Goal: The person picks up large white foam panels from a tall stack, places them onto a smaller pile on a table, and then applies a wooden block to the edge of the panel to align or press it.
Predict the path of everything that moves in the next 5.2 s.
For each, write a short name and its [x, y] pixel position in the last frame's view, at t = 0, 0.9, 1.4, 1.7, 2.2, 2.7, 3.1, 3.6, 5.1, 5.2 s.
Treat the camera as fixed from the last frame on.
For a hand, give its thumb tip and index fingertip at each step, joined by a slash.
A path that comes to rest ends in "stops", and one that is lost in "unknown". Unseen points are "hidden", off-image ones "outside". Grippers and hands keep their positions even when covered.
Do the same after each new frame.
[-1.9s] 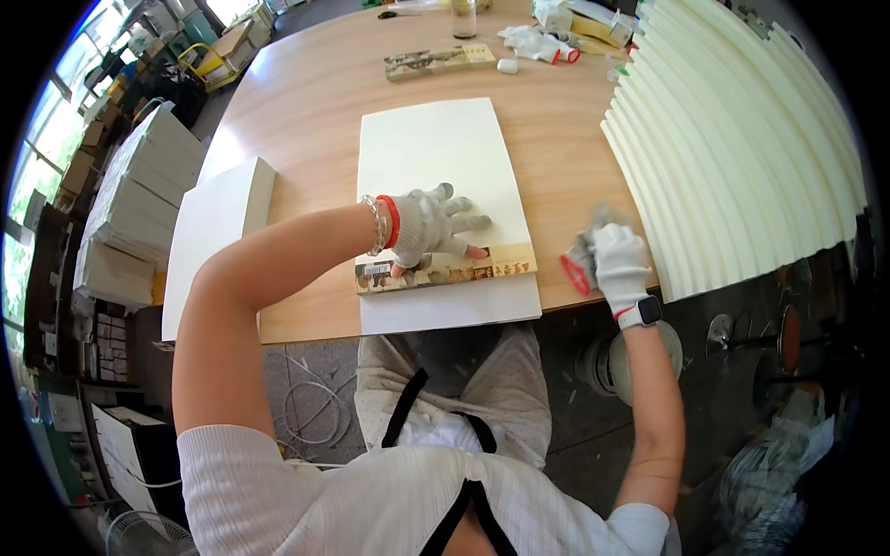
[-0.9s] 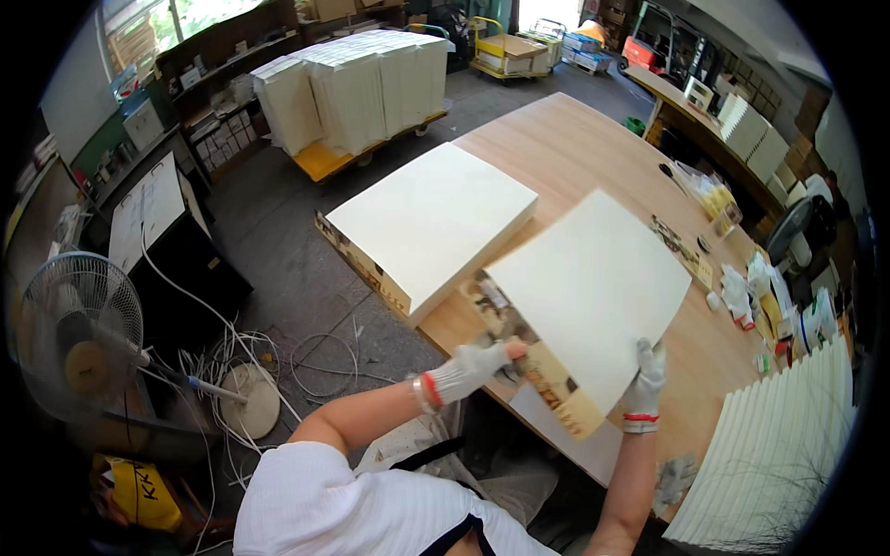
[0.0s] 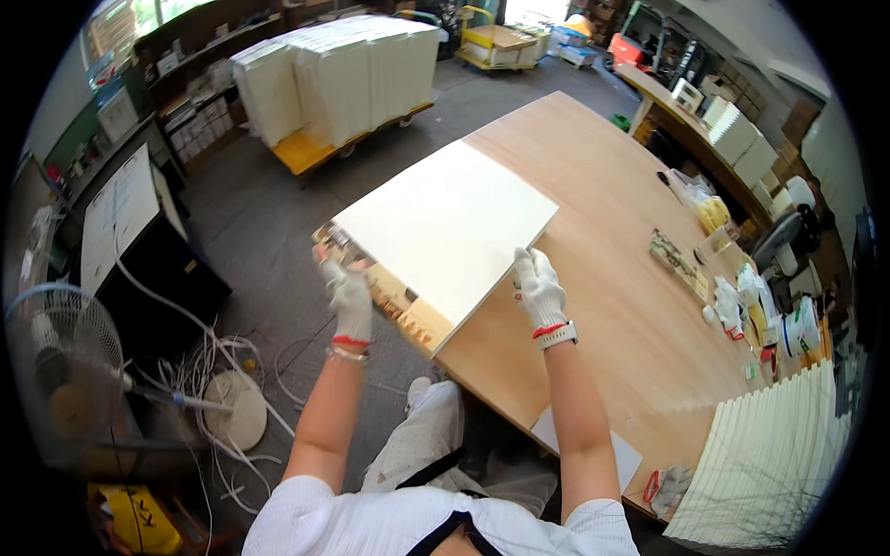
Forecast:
cream paper block with printed flap: [437, 242] [496, 241] stops
white paper strip: [612, 456] [612, 456] [578, 442] [577, 442] [593, 435] stops
left hand: [354, 262]/[315, 244] [286, 268]/[275, 241] [512, 432]/[563, 393] [505, 426]/[558, 388] [791, 456]/[804, 445] unknown
right hand: [517, 250]/[521, 259] [604, 258]/[601, 246] [585, 494]/[624, 448] [583, 493]/[628, 450] outside unknown

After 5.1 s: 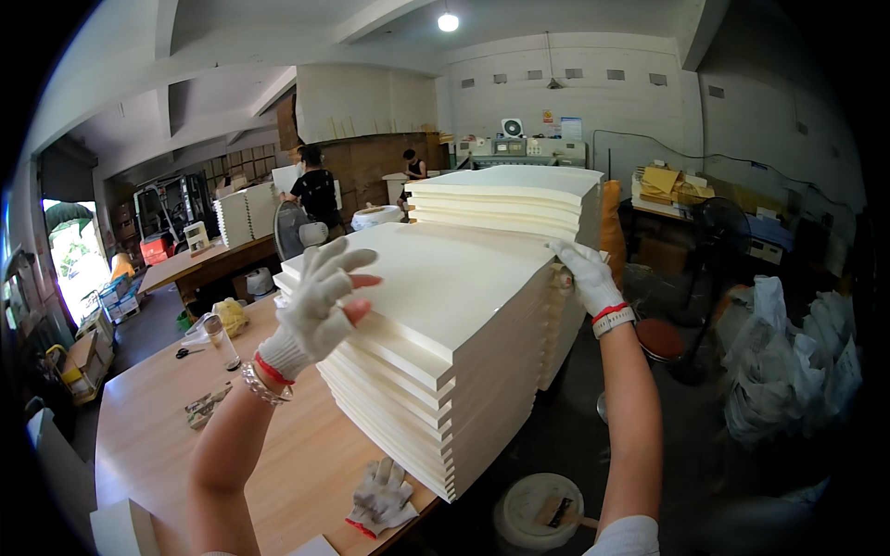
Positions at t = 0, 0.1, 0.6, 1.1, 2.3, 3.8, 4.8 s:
cream paper block with printed flap: [438, 281] [436, 283] [433, 279] [418, 278] [426, 278] [420, 278] [418, 276]
left hand: [361, 306]/[363, 299] [374, 310]/[379, 300] [373, 309]/[384, 296] [277, 258]/[283, 260] [279, 262]/[280, 261] [420, 349]/[423, 329] [281, 282]/[273, 273]
right hand: [562, 246]/[548, 248] [558, 247]/[545, 249] [558, 244]/[547, 247] [572, 246]/[558, 252] [570, 245]/[558, 249] [569, 245]/[558, 245] [506, 186]/[505, 181]

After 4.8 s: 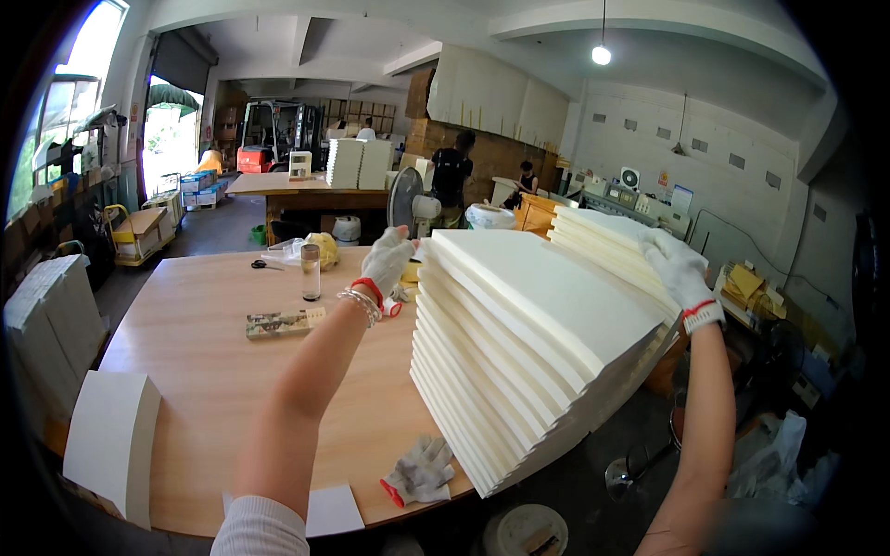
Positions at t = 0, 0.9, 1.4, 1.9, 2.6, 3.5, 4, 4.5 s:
cream paper block with printed flap: [545, 289] [547, 287] [561, 292] [574, 296] [572, 283] [560, 268] [536, 266] [274, 394]
left hand: [413, 242]/[404, 231] [429, 231]/[433, 230] [492, 279]/[495, 265] [546, 338]/[568, 322] [527, 297]/[554, 232] [553, 251]/[557, 277] [484, 249]/[492, 258] [210, 416]/[222, 394]
right hand: [648, 245]/[646, 239] [616, 273]/[618, 278] [635, 369]/[636, 340] [529, 435]/[571, 378] [618, 351]/[605, 338] [645, 305]/[642, 309] [507, 469]/[470, 453] [371, 414]/[365, 420]

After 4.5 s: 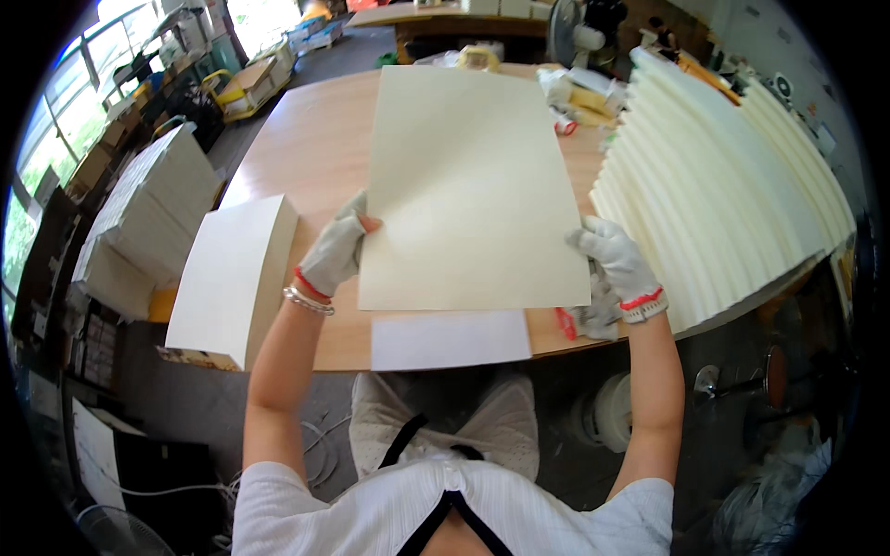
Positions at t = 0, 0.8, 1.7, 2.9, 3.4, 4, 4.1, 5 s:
cream paper block with printed flap: [470, 192] [444, 252] [450, 254] [451, 243] [447, 248] [440, 242] [445, 239] [452, 246]
dirty grey work glove with red cuff: [592, 314] [592, 314] [592, 314] [592, 314] [592, 314] [443, 357] [379, 354] [602, 306]
left hand: [384, 219]/[398, 194] [376, 278]/[370, 266] [371, 361]/[367, 326] [384, 328]/[388, 320] [389, 317]/[385, 298] [415, 311]/[473, 318] [428, 310]/[484, 321] [441, 347]/[441, 349]
right hand: [580, 227]/[565, 234] [515, 277]/[512, 274] [512, 277]/[524, 281] [496, 319]/[497, 312] [491, 312]/[500, 304] [433, 345]/[436, 341] [378, 344]/[381, 342] [514, 266]/[529, 263]

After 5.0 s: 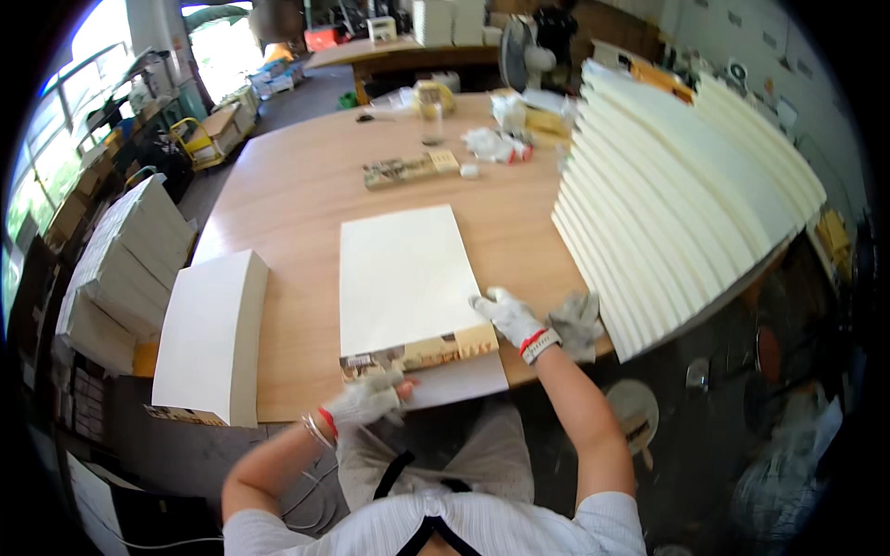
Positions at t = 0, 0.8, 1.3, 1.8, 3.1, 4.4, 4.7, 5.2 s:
cream paper block with printed flap: [412, 289] [224, 312] [203, 350] [195, 336] stops
cream paper block with printed flap: [702, 146] [702, 146] [702, 146] [702, 146] [731, 165] [728, 151] [720, 149] [705, 142]
left hand: [413, 390]/[415, 390] [222, 396]/[189, 387] [195, 403]/[171, 416] [158, 407]/[130, 412] [708, 203]/[735, 124] [730, 179]/[721, 96] [704, 172]/[677, 150] [716, 140]/[699, 141]
right hand: [475, 299]/[491, 293] [309, 279]/[307, 261] [237, 315]/[258, 308] [321, 306]/[317, 291] [762, 329]/[756, 307] [817, 278]/[801, 262] [776, 356]/[748, 340] [695, 376]/[663, 369]

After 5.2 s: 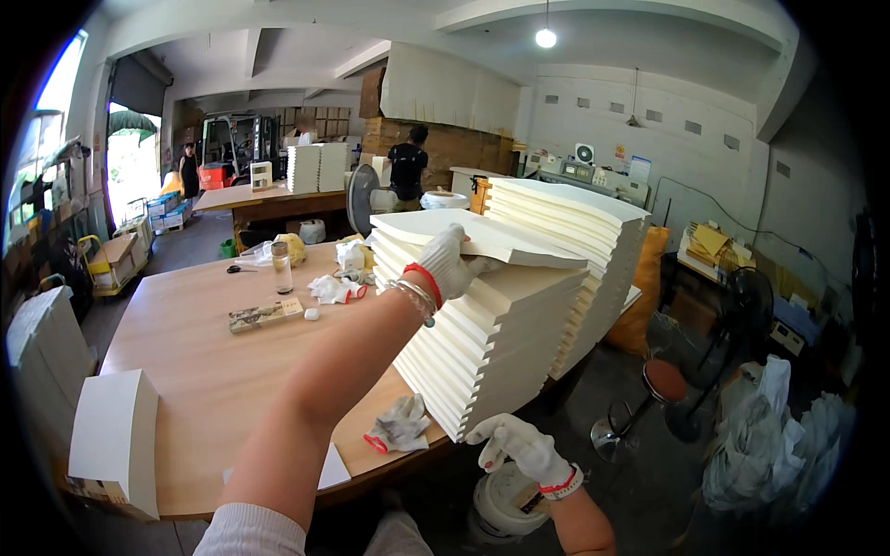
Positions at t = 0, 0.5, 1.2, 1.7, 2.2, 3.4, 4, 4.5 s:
cream paper block with printed flap: [477, 239] [359, 293] [268, 413] [273, 417] [267, 416] [260, 404] [263, 408] [266, 409]
left hand: [481, 234]/[472, 240] [265, 309]/[277, 308] [230, 438]/[231, 435] [223, 459]/[205, 443] [239, 508]/[222, 479] [238, 486]/[239, 470] [244, 470]/[237, 468] [251, 465]/[307, 448]
right hand: [503, 427]/[478, 433] [455, 339]/[410, 349] [328, 416]/[327, 417] [326, 419]/[327, 419] [321, 418]/[331, 424] [318, 453]/[322, 453] [317, 451]/[328, 448] [393, 412]/[395, 400]

